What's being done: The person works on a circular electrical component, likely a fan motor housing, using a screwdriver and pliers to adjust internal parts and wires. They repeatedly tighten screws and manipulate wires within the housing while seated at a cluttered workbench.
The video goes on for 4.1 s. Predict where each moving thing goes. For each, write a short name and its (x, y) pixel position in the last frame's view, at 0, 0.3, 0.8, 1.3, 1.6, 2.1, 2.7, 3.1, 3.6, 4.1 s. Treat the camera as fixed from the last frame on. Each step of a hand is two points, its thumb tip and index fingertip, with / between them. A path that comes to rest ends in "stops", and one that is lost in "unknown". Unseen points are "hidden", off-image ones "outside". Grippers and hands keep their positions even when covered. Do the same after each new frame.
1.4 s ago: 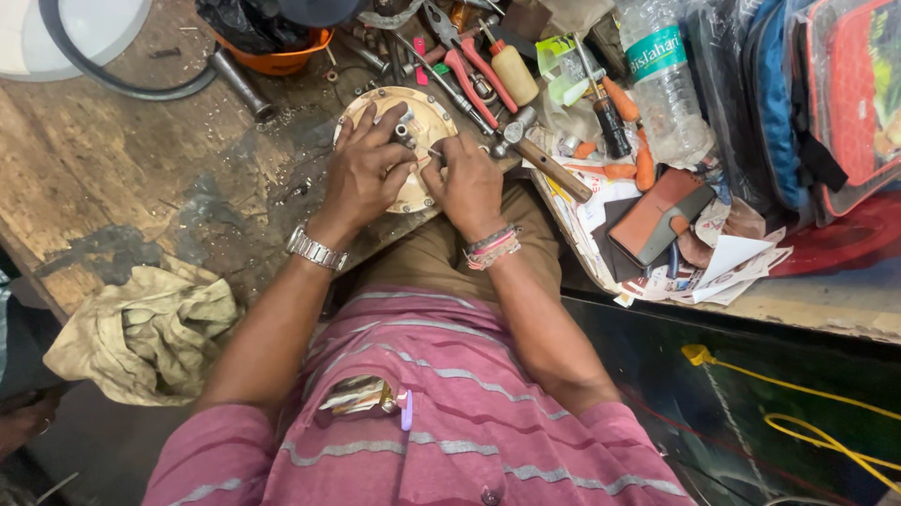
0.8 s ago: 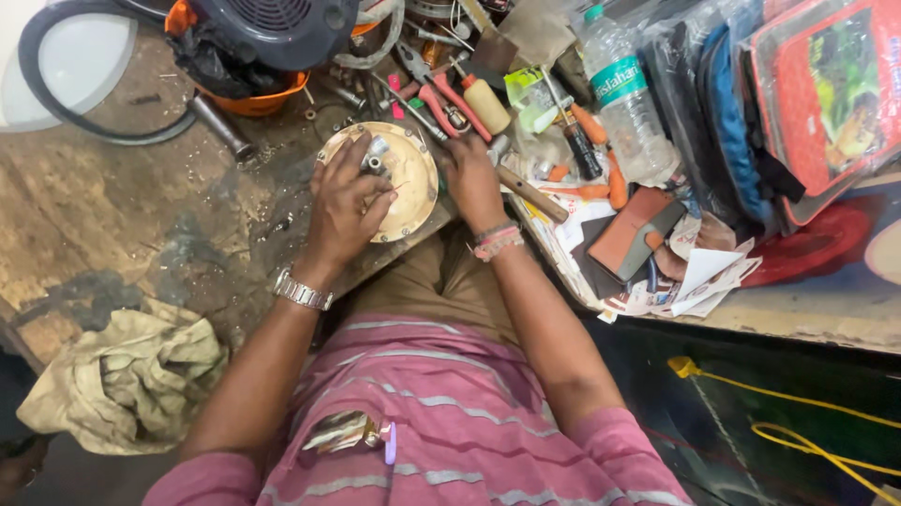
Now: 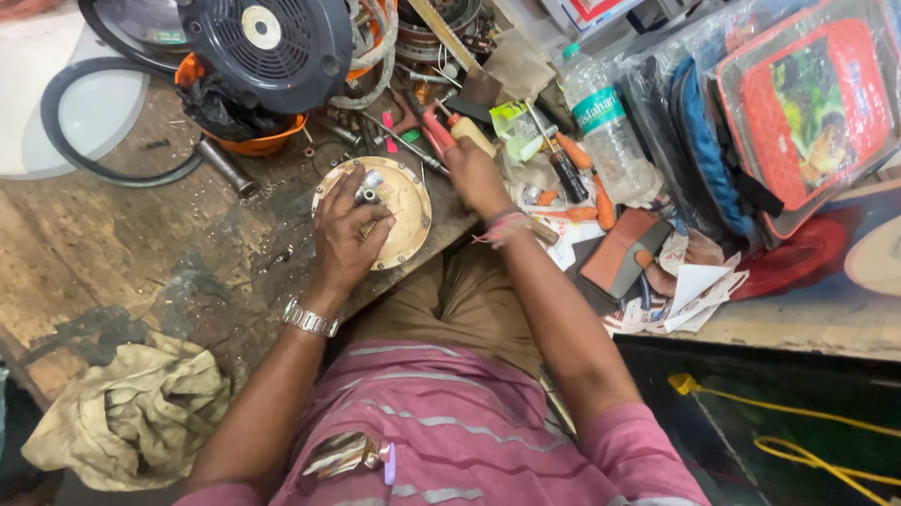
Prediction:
red-handled pliers: (434, 131) (472, 222) (418, 246) (416, 242) (445, 178) (427, 130) stops
left hand: (389, 223)/(387, 217) (393, 219)/(388, 214) (396, 222)/(392, 219) (394, 222)/(388, 222) (385, 219)/(383, 211) (364, 231)/(368, 215) (367, 231)/(367, 217) (368, 226)/(364, 221) stops
right hand: (450, 152)/(454, 157) (459, 251)/(455, 244) (414, 277)/(407, 260) (408, 280)/(418, 266) (433, 213)/(453, 182) (423, 218)/(427, 204) (432, 211)/(429, 188) (436, 214)/(435, 188) (433, 215)/(434, 189) (430, 227)/(430, 188)

